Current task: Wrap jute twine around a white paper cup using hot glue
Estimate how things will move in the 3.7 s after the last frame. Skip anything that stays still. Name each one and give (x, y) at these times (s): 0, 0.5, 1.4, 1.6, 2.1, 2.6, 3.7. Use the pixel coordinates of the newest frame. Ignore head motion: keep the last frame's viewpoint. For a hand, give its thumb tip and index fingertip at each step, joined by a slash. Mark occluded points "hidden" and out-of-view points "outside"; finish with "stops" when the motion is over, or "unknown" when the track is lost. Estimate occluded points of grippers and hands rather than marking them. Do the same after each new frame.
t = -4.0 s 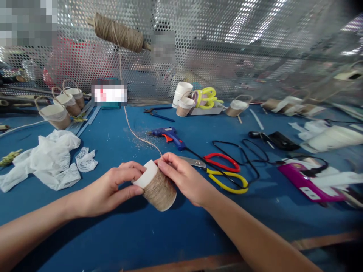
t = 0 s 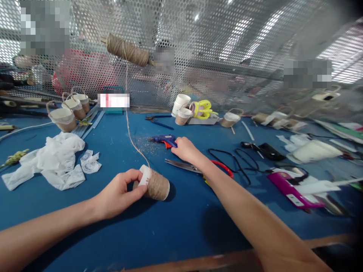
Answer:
twine-wrapped white paper cup: (153, 184) (151, 180) (149, 174) stops
blue hot glue gun: (167, 141) (186, 144) (186, 169) (186, 168) (187, 169) (187, 171) (188, 165)
left hand: (147, 185)/(147, 190) (144, 182)/(144, 187) (141, 175)/(144, 177) (141, 175)/(144, 178) (141, 174)/(143, 179) (142, 173)/(145, 177) (141, 175)/(143, 180)
right hand: (168, 141)/(168, 139) (180, 154)/(178, 153) (176, 178)/(195, 193) (177, 177)/(180, 182) (178, 179)/(188, 192) (179, 179)/(179, 184) (179, 174)/(199, 190)

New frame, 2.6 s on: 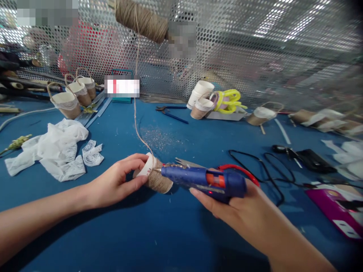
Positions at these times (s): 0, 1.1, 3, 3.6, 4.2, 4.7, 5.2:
blue hot glue gun: (206, 181) (208, 173) (209, 184) (208, 173) (208, 173) (210, 173) (207, 172)
right hand: (194, 190)/(193, 194) (195, 182)/(220, 206) (195, 192)/(189, 190) (196, 183)/(223, 208) (196, 182)/(225, 208) (196, 185)/(223, 209) (195, 181)/(219, 203)

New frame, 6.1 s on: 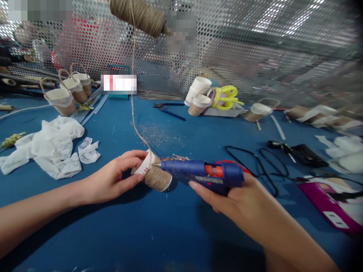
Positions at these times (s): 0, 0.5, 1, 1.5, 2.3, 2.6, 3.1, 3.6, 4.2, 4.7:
twine-wrapped white paper cup: (154, 172) (155, 172) (152, 171) (155, 172) (154, 176) (155, 180) (157, 183) (157, 183) (161, 189) (163, 190)
blue hot glue gun: (206, 175) (200, 163) (199, 181) (201, 164) (192, 131) (175, 130) (177, 133) stops
jute twine strand: (133, 106) (133, 106) (133, 106) (133, 106) (133, 106) (133, 106) (130, 103) (141, 100) (146, 102) (147, 100)
left hand: (143, 175)/(149, 177) (143, 175)/(145, 180) (143, 174)/(151, 174) (143, 175)/(146, 179) (144, 178)/(144, 182) (144, 181)/(145, 185) (146, 183)/(146, 189) (146, 183)/(146, 186) (147, 191)/(149, 196) (147, 193)/(147, 197)
right hand: (194, 179)/(208, 200) (189, 173)/(215, 193) (189, 190)/(186, 191) (190, 174)/(215, 194) (189, 135)/(196, 146) (174, 130)/(177, 137) (148, 143)/(145, 152) (171, 167)/(169, 162) (168, 159)/(170, 158) (166, 161)/(167, 160)

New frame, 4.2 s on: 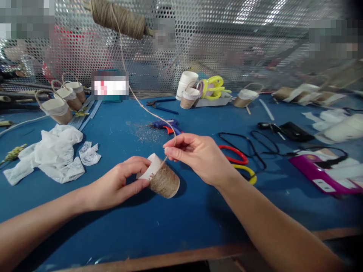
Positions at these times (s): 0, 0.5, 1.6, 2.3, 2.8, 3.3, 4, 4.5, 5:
twine-wrapped white paper cup: (161, 178) (163, 178) (163, 177) (161, 178) (152, 178) (150, 173) (151, 166) (150, 169) (151, 171)
jute twine strand: (136, 100) (137, 98) (133, 98) (133, 94) (131, 96) (124, 88) (122, 89) (122, 89) (125, 95)
left hand: (148, 180)/(151, 185) (148, 183)/(149, 186) (146, 181)/(147, 186) (151, 190)/(152, 183) (156, 182)/(153, 176) (160, 176)/(154, 172) (160, 168)/(153, 167) (150, 170)/(145, 171) (153, 177)/(148, 176)
right hand: (163, 149)/(165, 148) (162, 152)/(163, 151) (158, 151)/(162, 154) (157, 149)/(162, 156) (153, 156)/(157, 162) (151, 154)/(155, 162) (153, 150)/(155, 156) (151, 154)/(154, 160) (152, 159)/(156, 164)

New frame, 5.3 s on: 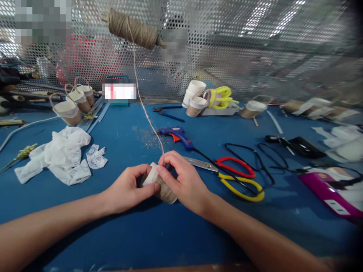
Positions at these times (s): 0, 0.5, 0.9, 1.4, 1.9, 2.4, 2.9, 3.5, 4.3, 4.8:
twine-wrapped white paper cup: (160, 184) (161, 186) (162, 183) (160, 179) (158, 172) (158, 169) stops
blue hot glue gun: (177, 135) (177, 135) (177, 135) (178, 126) (201, 148) (201, 162) (201, 167) (199, 170) (201, 166) (200, 162)
jute twine strand: (142, 104) (141, 104) (135, 108) stops
left hand: (160, 186)/(156, 183) (159, 183)/(155, 187) (157, 183)/(154, 187) (153, 182)/(151, 187) (151, 174)/(152, 178) (149, 172)/(151, 175) (149, 171)/(150, 176) (150, 170)/(153, 172) (149, 170)/(151, 174) (149, 171)/(151, 174)
right hand: (159, 165)/(163, 172) (158, 167)/(162, 173) (185, 137)/(186, 139) (184, 138)/(185, 131) (193, 163)/(200, 173) (193, 174)/(216, 197) (191, 178)/(210, 200) (191, 177)/(194, 187) (192, 174)/(200, 188) (192, 169)/(202, 184)

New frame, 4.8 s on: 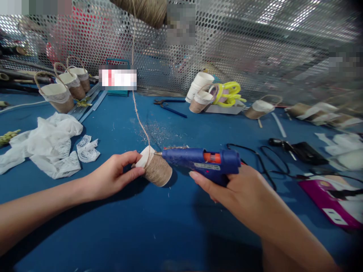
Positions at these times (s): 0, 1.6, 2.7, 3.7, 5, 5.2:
blue hot glue gun: (204, 162) (204, 161) (201, 178) (205, 163) (202, 173) (200, 174)
right hand: (193, 170)/(203, 188) (193, 172)/(216, 200) (190, 185)/(182, 182) (192, 173)/(200, 186) (190, 182)/(185, 180) (190, 182)/(181, 177)

